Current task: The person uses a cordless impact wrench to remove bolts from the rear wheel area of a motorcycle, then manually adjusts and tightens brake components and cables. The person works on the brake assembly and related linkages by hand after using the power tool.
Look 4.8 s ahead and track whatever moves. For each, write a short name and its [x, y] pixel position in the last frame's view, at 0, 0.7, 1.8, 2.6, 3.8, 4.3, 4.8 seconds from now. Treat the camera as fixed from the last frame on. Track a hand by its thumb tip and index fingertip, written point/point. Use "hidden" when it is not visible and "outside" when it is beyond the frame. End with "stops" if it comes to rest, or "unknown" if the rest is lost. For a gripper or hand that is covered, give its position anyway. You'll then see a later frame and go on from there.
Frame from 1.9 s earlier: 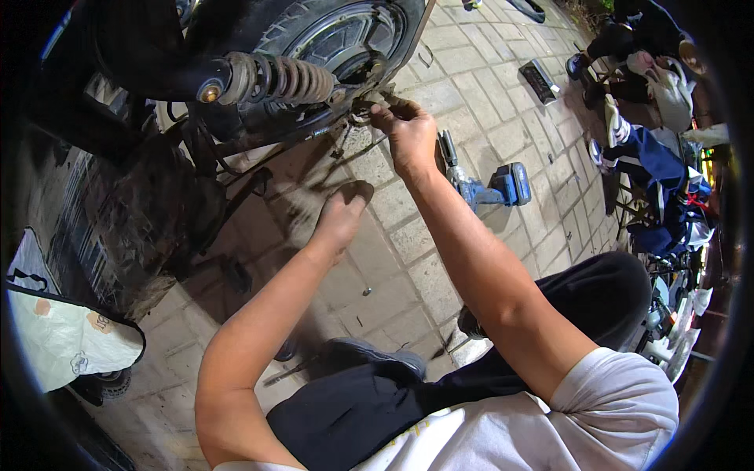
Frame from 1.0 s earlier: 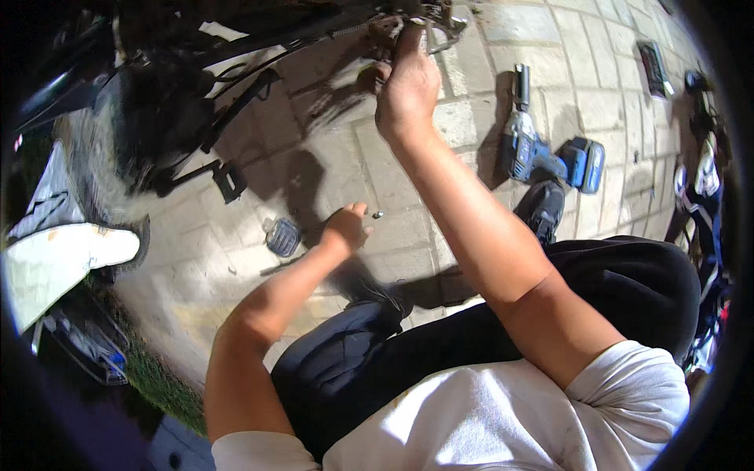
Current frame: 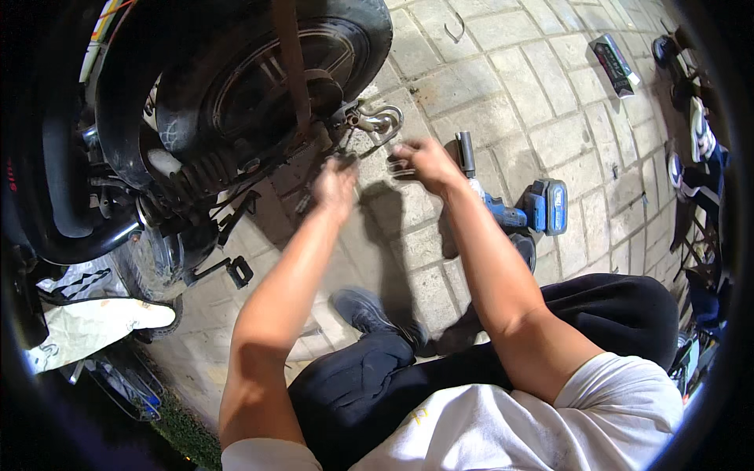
brake cable with spring-covered rod: [277, 162] [299, 154] [306, 146] [299, 149] stops
left hand: [333, 156]/[342, 152] [308, 136]/[324, 113] [283, 144]/[303, 116] [290, 138]/[306, 112] [291, 143]/[303, 121] stops
right hand: [392, 146]/[390, 153] [363, 100]/[355, 103] [345, 108]/[342, 115] [345, 111]/[343, 120] [345, 105]/[344, 116] [344, 102]/[344, 114] [343, 98]/[345, 111]

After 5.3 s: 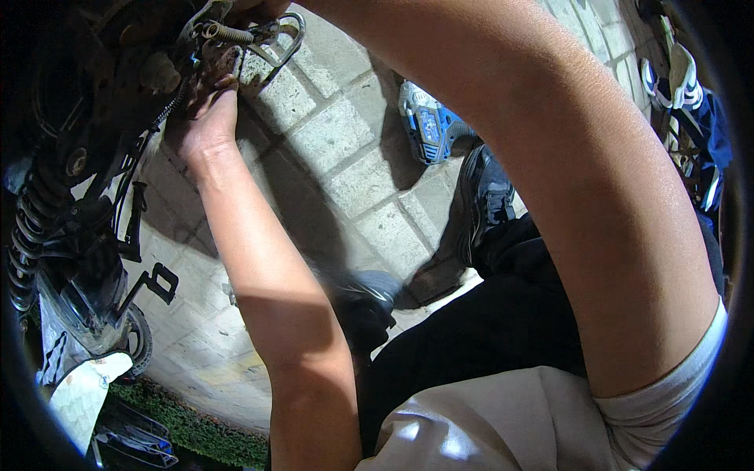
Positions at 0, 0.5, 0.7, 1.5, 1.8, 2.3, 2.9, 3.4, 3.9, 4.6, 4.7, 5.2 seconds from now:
left hand: [165, 99]/[181, 60] [165, 102]/[180, 63] [166, 111]/[180, 76] [169, 96]/[178, 59] [171, 101]/[180, 66] [166, 96]/[182, 60] [163, 107]/[175, 64] [176, 90]/[184, 72] [178, 83]/[186, 69] [176, 89]/[184, 71] stops
right hand: [212, 17]/[218, 33] [210, 10]/[217, 28] [209, 9]/[215, 27] [204, 9]/[212, 29] [206, 15]/[215, 36] [201, 20]/[212, 42] [212, 16]/[225, 42] [213, 13]/[219, 35] [220, 3]/[216, 24] [216, 11]/[219, 39] [221, 7]/[225, 37] outside/[219, 36]

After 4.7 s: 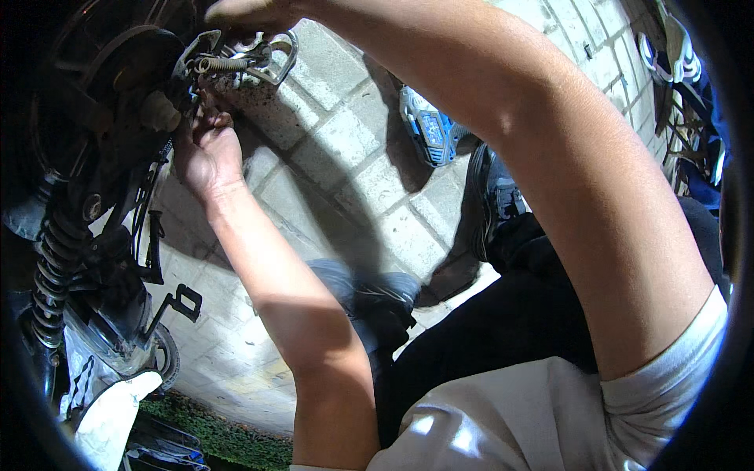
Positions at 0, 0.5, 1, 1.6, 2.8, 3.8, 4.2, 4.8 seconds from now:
left hand: [177, 118]/[184, 100] [174, 120]/[183, 101] [176, 120]/[183, 101] [177, 118]/[182, 102] [175, 116]/[183, 101] [173, 119]/[178, 107] [178, 117]/[183, 103] [172, 112]/[185, 81]
right hand: [210, 36]/[218, 65] [208, 31]/[212, 67] [207, 30]/[203, 63] [202, 28]/[193, 63] [192, 43]/[195, 69] [194, 32]/[193, 63] [197, 42]/[202, 77] [243, 90]/[244, 93]

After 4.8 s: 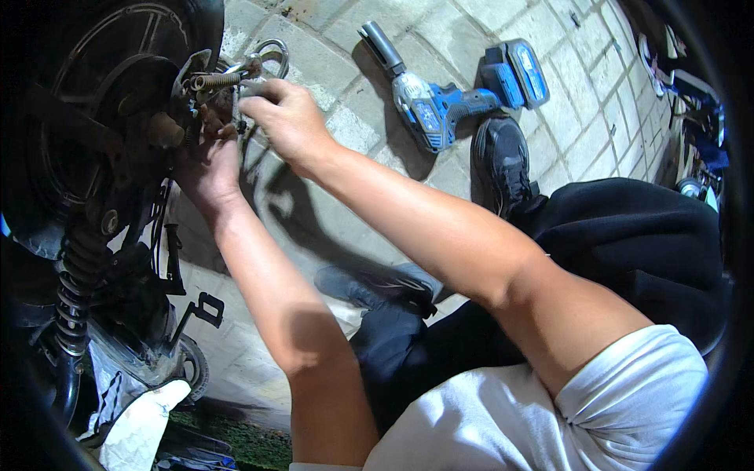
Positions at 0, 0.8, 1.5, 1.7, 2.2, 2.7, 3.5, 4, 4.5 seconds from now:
left hand: [177, 131]/[186, 101] [186, 112]/[189, 99] [179, 120]/[186, 101] [176, 119]/[185, 101] [183, 114]/[194, 96] [185, 120]/[192, 104] [185, 119]/[185, 99] [184, 118]/[188, 98] [183, 126]/[188, 106]
right hand: [240, 101]/[242, 104] [195, 104]/[190, 91] [195, 100]/[192, 94] [193, 110]/[187, 101] stops

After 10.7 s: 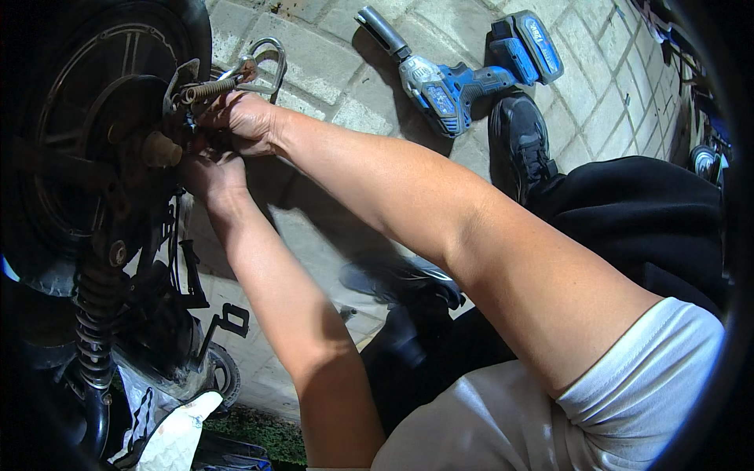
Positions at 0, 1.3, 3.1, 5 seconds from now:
black scooter rear wheel: [115, 138] [115, 138] [115, 138] [130, 120]
right hand: [193, 124]/[185, 111] [192, 137]/[183, 127] outside outside

